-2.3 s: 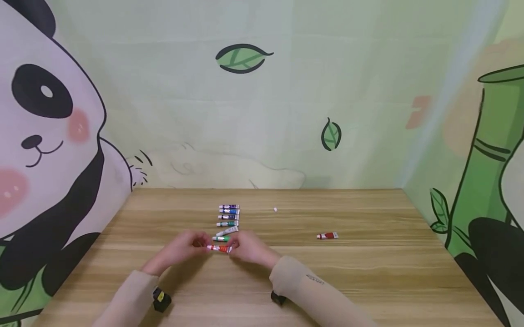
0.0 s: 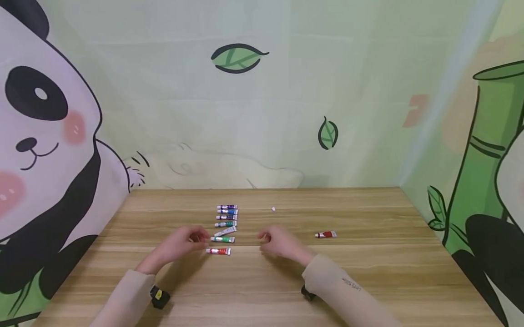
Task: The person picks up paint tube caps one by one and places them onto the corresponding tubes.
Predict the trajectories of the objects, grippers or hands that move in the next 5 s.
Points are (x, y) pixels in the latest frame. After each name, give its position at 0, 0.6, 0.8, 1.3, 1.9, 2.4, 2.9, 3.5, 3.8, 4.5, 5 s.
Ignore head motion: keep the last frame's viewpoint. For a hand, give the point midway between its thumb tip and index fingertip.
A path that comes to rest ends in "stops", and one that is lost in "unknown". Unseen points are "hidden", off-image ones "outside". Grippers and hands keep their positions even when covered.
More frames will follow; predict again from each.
left hand: (210, 236) (231, 232) (238, 226) (251, 213) (257, 203) (263, 201) (268, 204) stops
right hand: (257, 237) (297, 221) (305, 220) (312, 225) (316, 228) stops

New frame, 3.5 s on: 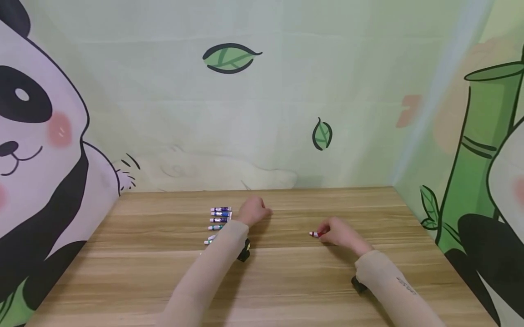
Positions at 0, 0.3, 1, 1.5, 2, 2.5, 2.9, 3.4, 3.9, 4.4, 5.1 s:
red paint tube: (320, 233) (320, 234) (320, 233) (319, 234) (323, 217) (323, 192) (320, 182) (304, 188) (288, 201) (282, 204) (279, 208)
small white cap: (268, 210) (268, 210) (267, 209) (267, 209) (267, 197) (262, 178) (253, 171) (252, 183) (259, 198) (263, 205) (262, 207)
left hand: (264, 210) (263, 209) (264, 207) (265, 206) (265, 196) (259, 178) (251, 172) (250, 185) (256, 200) (259, 205) (259, 208)
right hand: (311, 232) (311, 231) (311, 231) (311, 231) (314, 215) (314, 193) (311, 183) (297, 189) (282, 201) (276, 204) (272, 207)

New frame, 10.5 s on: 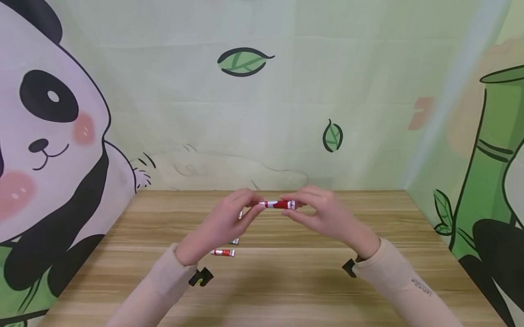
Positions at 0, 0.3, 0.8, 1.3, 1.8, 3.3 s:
red paint tube: (278, 204) (272, 208) (253, 215) (237, 232) (225, 251) (219, 263)
small white cap: (262, 204) (255, 207) (236, 213) (223, 231) (212, 249) (208, 261)
left hand: (262, 205) (256, 207) (238, 214) (225, 228) (216, 242) (210, 252)
right hand: (278, 206) (274, 208) (256, 216) (242, 231) (232, 248) (229, 258)

